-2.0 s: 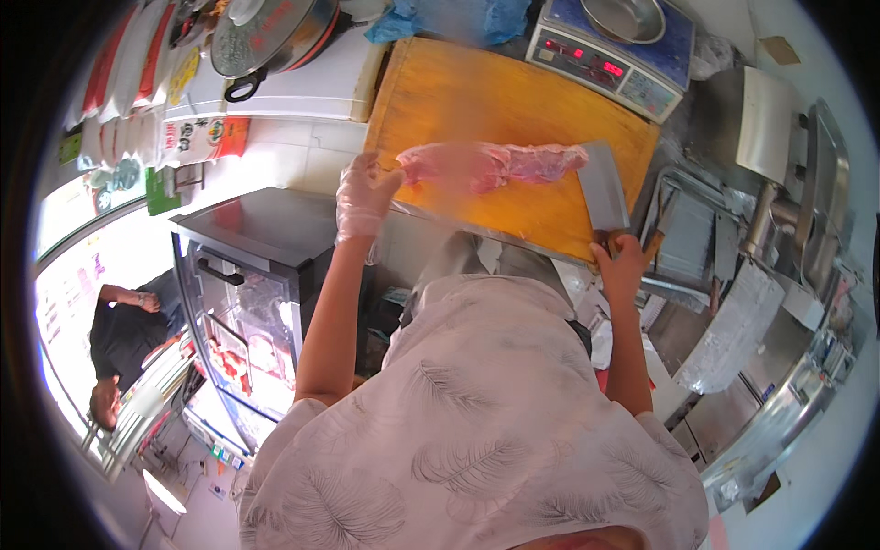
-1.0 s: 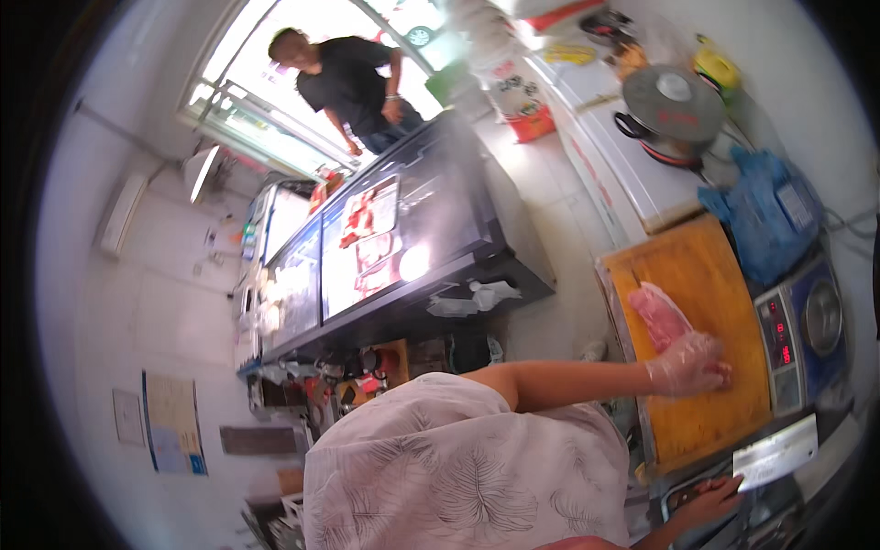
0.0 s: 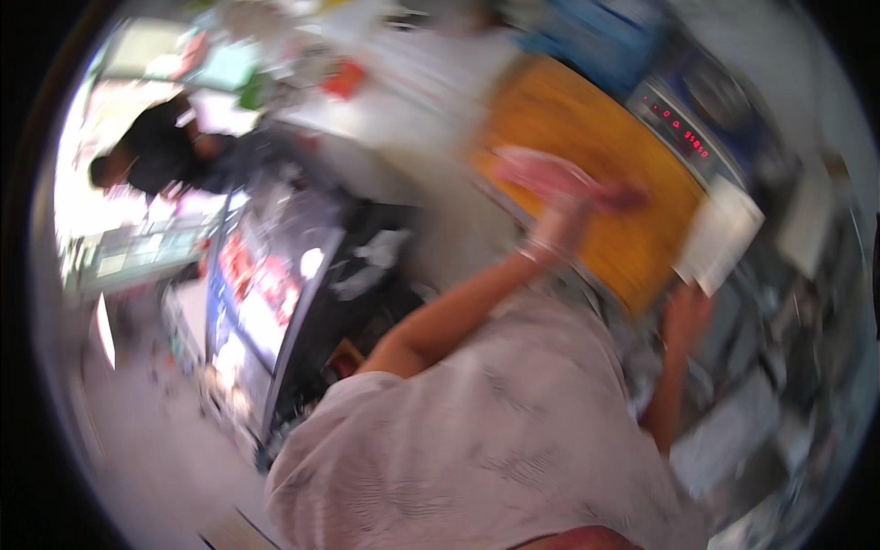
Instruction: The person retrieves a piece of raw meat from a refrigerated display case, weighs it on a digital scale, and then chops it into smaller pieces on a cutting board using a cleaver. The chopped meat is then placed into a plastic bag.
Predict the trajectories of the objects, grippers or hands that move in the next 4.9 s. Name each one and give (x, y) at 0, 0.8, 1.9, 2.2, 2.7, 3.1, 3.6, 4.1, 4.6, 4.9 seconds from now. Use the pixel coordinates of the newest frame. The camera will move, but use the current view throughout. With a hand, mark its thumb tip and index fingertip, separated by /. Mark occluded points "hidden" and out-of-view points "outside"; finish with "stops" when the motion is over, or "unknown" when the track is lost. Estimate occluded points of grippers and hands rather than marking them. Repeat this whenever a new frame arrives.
steel cleaver with wooden handle: (716, 239) (633, 206) (628, 197) (622, 177) (625, 192) (612, 183) (631, 178) (607, 203) (610, 175) (614, 183)
raw pork: (564, 180) (558, 184) (557, 185) (553, 185) (554, 179) (550, 178) (546, 171) (546, 177) (543, 170) (553, 178)
left hand: (581, 220)/(588, 212) (603, 198)/(611, 192) (600, 200)/(601, 196) (595, 201)/(602, 195) (601, 200)/(607, 191) (607, 196)/(608, 189) (597, 192)/(599, 188) (582, 189)/(585, 182) (578, 187)/(583, 179) (559, 189)/(559, 157)
right hand: (686, 284)/(685, 287) (631, 259)/(644, 248) (624, 247)/(639, 232) (617, 221)/(629, 210) (624, 243)/(637, 233) (608, 233)/(623, 219) (629, 215)/(637, 221) (604, 249)/(616, 246) (606, 213)/(616, 210) (604, 231)/(619, 225)

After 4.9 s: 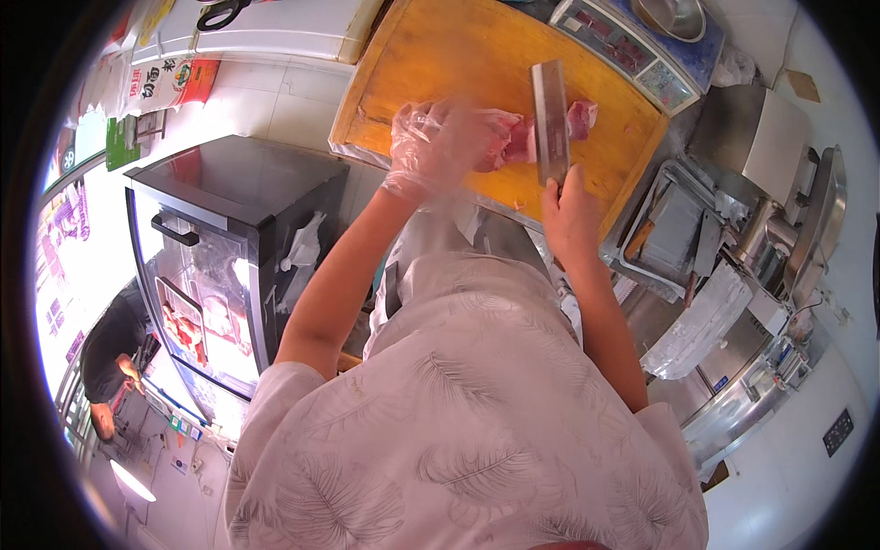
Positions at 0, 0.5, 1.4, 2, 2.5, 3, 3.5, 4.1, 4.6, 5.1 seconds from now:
steel cleaver with wooden handle: (550, 124) (520, 130) (508, 129) (535, 92) (508, 137) (521, 101) (524, 81) (510, 124) (497, 108) (475, 90)
raw pork: (472, 137) (457, 138) (454, 136) (453, 133) (452, 133) (459, 119) (443, 101) (443, 107) stops
left hand: (483, 150)/(473, 108) (488, 149)/(473, 114) (465, 122)/(458, 112) (465, 122)/(457, 114) (462, 122)/(459, 114) (478, 112)/(455, 96) (445, 106)/(433, 87) (452, 88)/(442, 83) (445, 88)/(439, 89) (446, 96)/(444, 91)
right hand: (549, 186)/(564, 172) (519, 187)/(536, 176) (512, 190)/(529, 169) (527, 136)/(539, 134) (512, 191)/(525, 180) (532, 159)/(544, 137) (520, 127)/(536, 121) (506, 182)/(525, 163) (509, 171)/(522, 160) (490, 147)/(502, 133)

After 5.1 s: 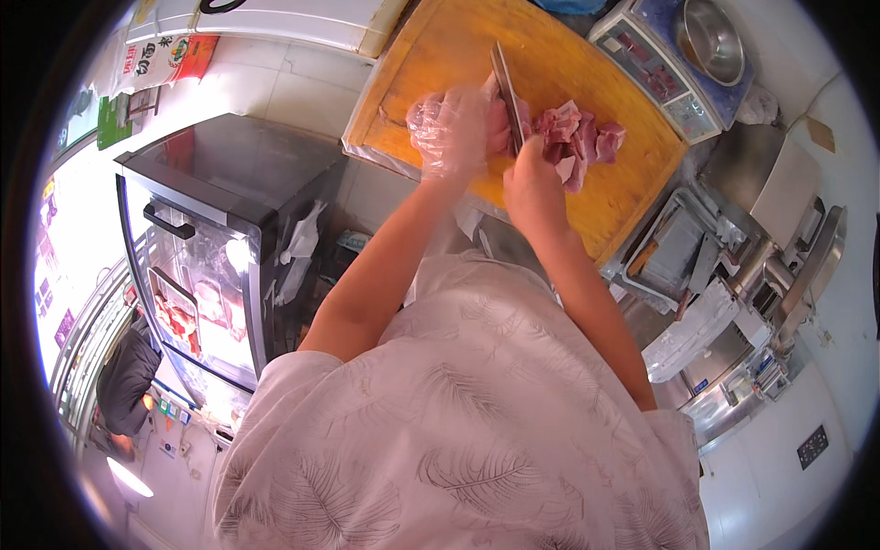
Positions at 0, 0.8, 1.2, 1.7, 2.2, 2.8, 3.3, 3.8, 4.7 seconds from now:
steel cleaver with wooden handle: (507, 100) (532, 126) (548, 102) (500, 115) (557, 87) (592, 110) (500, 127) (484, 111) (490, 132)
raw pork: (470, 120) (465, 125) (464, 123) (457, 127) (461, 126) (461, 128) stops
left hand: (478, 104)/(476, 99) (460, 107)/(453, 98) (462, 105)/(454, 96) (467, 110)/(461, 100) (477, 108)/(472, 98) (443, 103)/(439, 106) (452, 103)/(447, 105) (462, 124)/(460, 111) (450, 116)/(443, 111)
right hand: (517, 162)/(530, 149) (539, 184)/(552, 174) (541, 155)/(557, 149) (509, 179)/(522, 169) (544, 131)/(557, 122) (580, 151)/(582, 157) (507, 188)/(522, 183) (487, 174)/(501, 166) (501, 194)/(514, 179)

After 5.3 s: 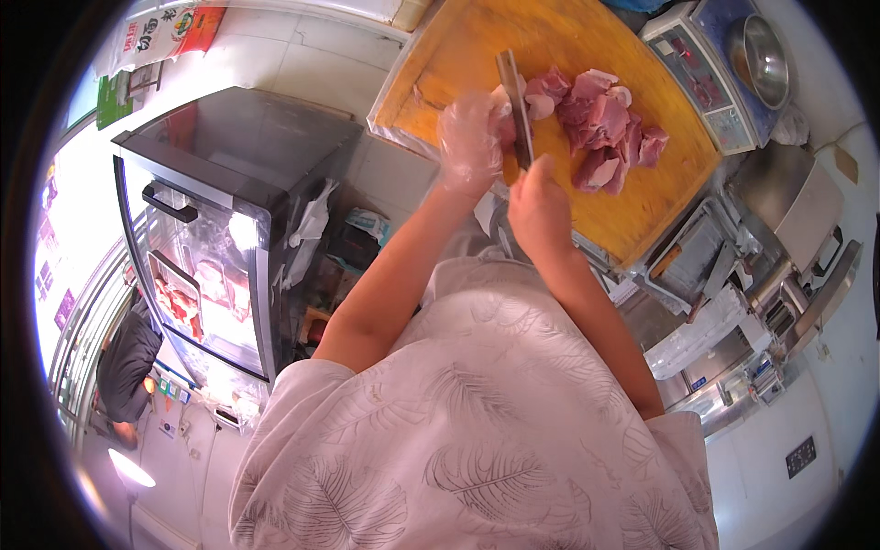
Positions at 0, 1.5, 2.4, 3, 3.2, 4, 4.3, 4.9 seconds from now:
steel cleaver with wooden handle: (514, 110) (506, 104) (639, 152) (666, 193) (701, 188) (685, 175) stops
raw pork: (492, 120) (496, 121) (617, 140) (649, 175) (634, 154) (609, 137) (620, 145) (628, 173)
left hand: (500, 118)/(496, 103) (508, 128)/(508, 113) (611, 148)/(620, 115) (638, 191)/(663, 164) (605, 147)/(603, 110) (602, 152)/(613, 98) (613, 151)/(628, 114) (622, 196)/(660, 168)
right hand: (518, 184)/(539, 159) (515, 172)/(534, 150) (658, 186)/(637, 206) (684, 229)/(662, 240) (681, 223)/(680, 229) (624, 152)/(643, 120) (632, 155)/(633, 110) (635, 144)/(648, 127)

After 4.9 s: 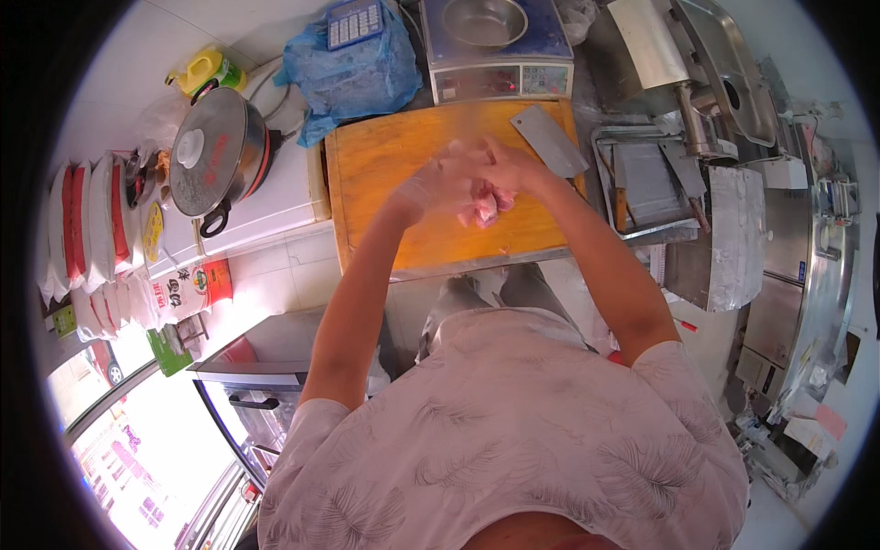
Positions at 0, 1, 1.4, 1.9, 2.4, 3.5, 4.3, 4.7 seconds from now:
raw pork: (481, 188) (461, 187) (451, 191) (476, 187) (476, 178) (735, 67) (731, 73) (731, 73)
left hand: (476, 205)/(492, 164) (458, 205)/(446, 159) (450, 198)/(431, 167) (473, 200)/(469, 149) (480, 198)/(483, 154) (729, 64)/(734, 59) (513, 211)/(484, 170) (509, 204)/(500, 186)
right hand: (465, 170)/(476, 150) (713, 22)/(706, 16) (721, 9)/outside (466, 171)/(484, 142) (467, 153)/(469, 144) (760, 48)/(748, 62) (551, 199)/(543, 178) (493, 195)/(484, 182)

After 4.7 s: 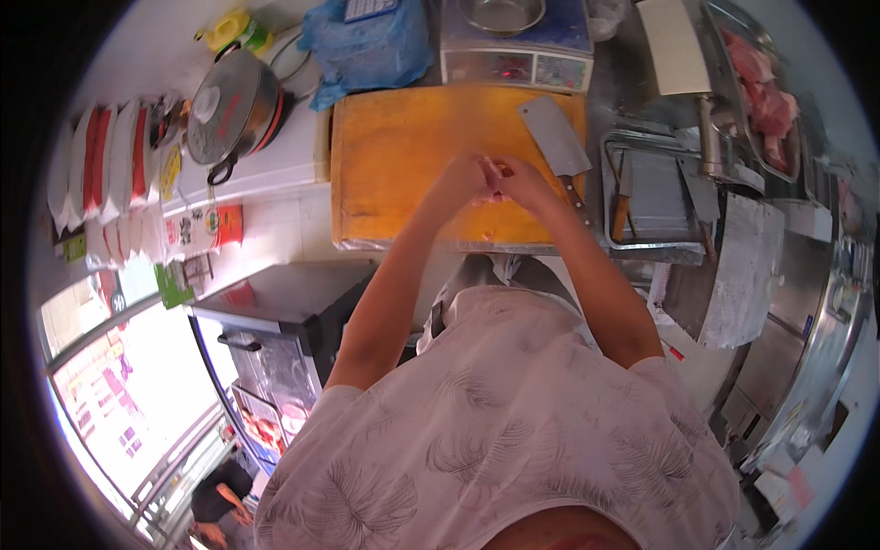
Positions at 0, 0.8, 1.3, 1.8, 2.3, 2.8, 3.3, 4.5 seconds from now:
left hand: (500, 192)/(496, 173) (707, 21)/(699, 7) (494, 244)/(484, 234) (634, 150)/(635, 134) (747, 74)/(741, 64) (745, 97)/(727, 91) (592, 264)/(586, 256) (554, 402)/(564, 398)
right hand: (489, 181)/(484, 166) (794, 94)/(794, 77) (692, 228)/(688, 208) (666, 265)/(661, 252) (715, 265)/(712, 254) (747, 227)/(737, 209) (611, 207)/(608, 219) (516, 179)/(523, 170)

